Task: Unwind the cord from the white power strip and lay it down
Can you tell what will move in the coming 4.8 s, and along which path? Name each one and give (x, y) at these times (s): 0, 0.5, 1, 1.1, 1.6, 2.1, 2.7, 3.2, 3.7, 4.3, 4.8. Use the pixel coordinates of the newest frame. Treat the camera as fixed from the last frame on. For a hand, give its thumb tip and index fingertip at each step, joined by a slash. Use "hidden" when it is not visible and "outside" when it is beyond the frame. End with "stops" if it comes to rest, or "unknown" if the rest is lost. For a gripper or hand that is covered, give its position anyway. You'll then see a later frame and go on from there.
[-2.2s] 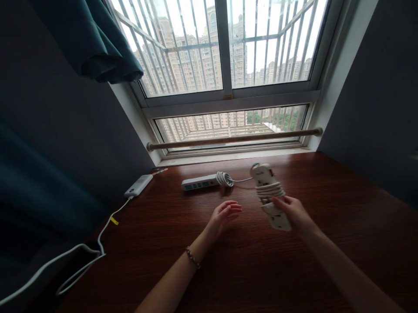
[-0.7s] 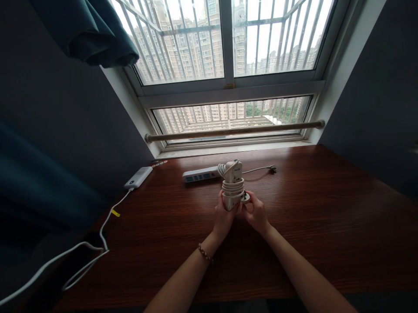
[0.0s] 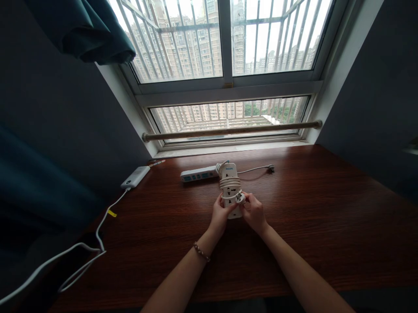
white power strip with cord: (231, 190) (231, 192) (227, 196) (228, 197) (228, 192) (246, 212) (239, 201) (243, 205) (243, 179) (227, 167) (223, 172)
left hand: (237, 203)/(231, 193) (235, 204)/(235, 197) (225, 194)/(233, 196) (223, 193)/(233, 195) (229, 201)/(234, 195) (241, 227)/(249, 213) (242, 210)/(241, 196) (245, 218)/(243, 190) (242, 182)/(248, 179) (218, 151)/(236, 158) (216, 152)/(233, 161)
right hand: (242, 203)/(242, 199) (243, 204)/(242, 199) (238, 205)/(234, 199) (238, 205)/(234, 199) (250, 193)/(247, 188) (290, 165)/(286, 160) (250, 198)/(262, 172) (255, 193)/(265, 176) (255, 166)/(268, 151) (234, 159)/(241, 136) (232, 161)/(239, 138)

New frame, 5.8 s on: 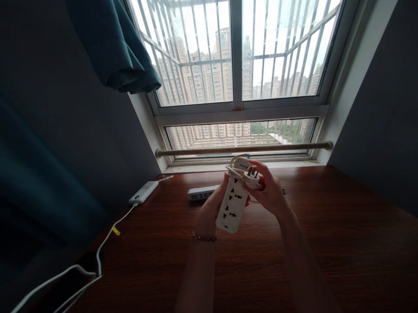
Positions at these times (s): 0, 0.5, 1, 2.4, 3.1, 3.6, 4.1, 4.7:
white power strip with cord: (234, 197) (240, 201) (249, 200) (241, 206) (240, 210) (242, 218) (259, 220) (230, 255)
left hand: (227, 176)/(248, 187) (236, 178)/(252, 187) unknown
right hand: (246, 187)/(249, 163) (252, 180)/(269, 155) (259, 176)/(274, 157) (251, 183)/(266, 156) (248, 187)/(263, 156) (266, 173)/(280, 157) (257, 184)/(273, 164) (255, 194)/(265, 166)

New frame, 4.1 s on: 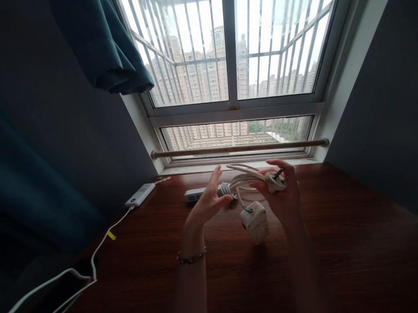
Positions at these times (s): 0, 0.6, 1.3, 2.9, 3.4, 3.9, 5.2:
white power strip with cord: (255, 222) (225, 260) (226, 247) (236, 241) (243, 241) (213, 226) (188, 216)
right hand: (252, 184)/(268, 164) (250, 196)/(260, 166) (233, 200)/(244, 186) (262, 172)/(252, 166) (311, 162)/(320, 164) (336, 164)/(345, 163) (297, 211)/(306, 208)

